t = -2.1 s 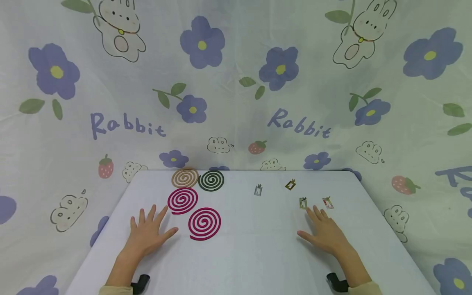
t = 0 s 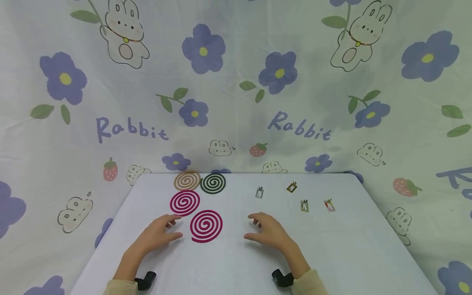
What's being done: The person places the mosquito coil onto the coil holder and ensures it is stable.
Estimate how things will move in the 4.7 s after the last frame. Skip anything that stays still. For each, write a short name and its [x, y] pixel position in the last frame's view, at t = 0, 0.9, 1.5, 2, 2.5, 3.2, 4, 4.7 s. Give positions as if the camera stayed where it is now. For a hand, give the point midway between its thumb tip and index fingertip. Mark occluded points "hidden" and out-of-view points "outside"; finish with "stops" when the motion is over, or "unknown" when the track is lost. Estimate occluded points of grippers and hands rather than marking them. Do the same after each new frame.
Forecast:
magenta spiral mosquito coil: [206, 225] [206, 225] [206, 225] [206, 225] [206, 225] [206, 225] [209, 222] [213, 217]
left hand: [175, 229] [181, 228] [184, 227] [186, 227] [187, 226] [187, 227] [192, 222] [197, 214]
right hand: [242, 230] [222, 231] [217, 231] [215, 235] [212, 231] [212, 230] [214, 229] [219, 225]

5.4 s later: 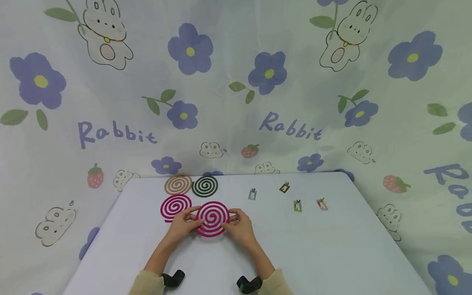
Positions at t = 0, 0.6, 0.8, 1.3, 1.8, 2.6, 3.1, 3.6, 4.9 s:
magenta spiral mosquito coil: [212, 218] [220, 215] [222, 214] [228, 212] [234, 210] [240, 205] [245, 197] [249, 189] [254, 182]
left hand: [197, 216] [204, 213] [205, 213] [211, 210] [218, 207] [226, 202] [231, 193] [236, 186] [243, 178]
right hand: [219, 220] [227, 216] [228, 216] [234, 215] [238, 211] [243, 207] [247, 198] [251, 190] [256, 183]

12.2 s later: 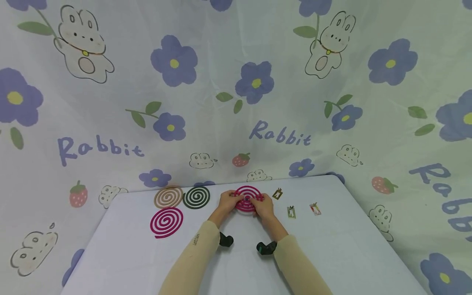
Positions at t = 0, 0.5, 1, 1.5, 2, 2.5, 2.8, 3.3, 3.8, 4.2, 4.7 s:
left hand: [237, 196] [237, 195] [233, 196] [227, 202] [225, 210] [218, 218] [210, 225] [195, 237] [172, 242] [149, 241] [129, 225]
right hand: [249, 200] [250, 200] [252, 201] [253, 205] [256, 212] [243, 223] [231, 230] [214, 236] [194, 242] [179, 243] [173, 226]

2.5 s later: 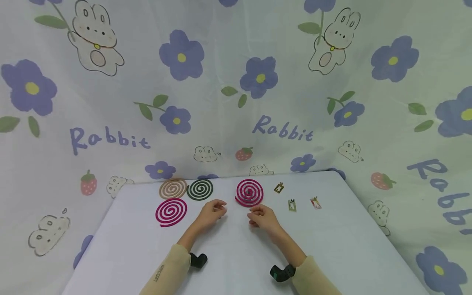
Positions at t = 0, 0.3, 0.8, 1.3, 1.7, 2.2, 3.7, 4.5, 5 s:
left hand: [221, 210] [214, 216] [199, 226] [177, 231] [155, 229] [136, 214] [146, 212] [149, 214] [152, 210]
right hand: [245, 215] [234, 220] [217, 226] [198, 231] [184, 232] [179, 215] [182, 209] stops

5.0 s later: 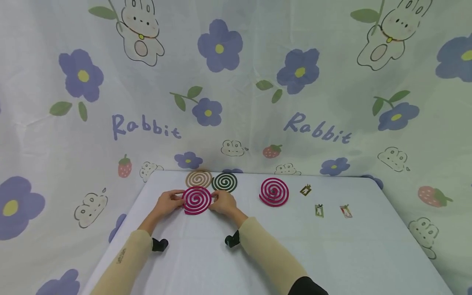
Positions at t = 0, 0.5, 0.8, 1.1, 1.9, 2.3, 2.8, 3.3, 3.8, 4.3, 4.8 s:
magenta spiral mosquito coil: [197, 200] [201, 198] [204, 199] [208, 199] [226, 202] [237, 205] [252, 207] [266, 210] [280, 212] [292, 214] [301, 215]
left hand: [179, 198] [182, 196] [186, 196] [191, 195] [209, 198] [220, 201] [236, 204] [251, 205] [264, 205] [276, 208] [286, 207]
right hand: [204, 203] [207, 199] [209, 199] [213, 199] [231, 199] [242, 202] [258, 205] [271, 209] [285, 211] [296, 215] [306, 217]

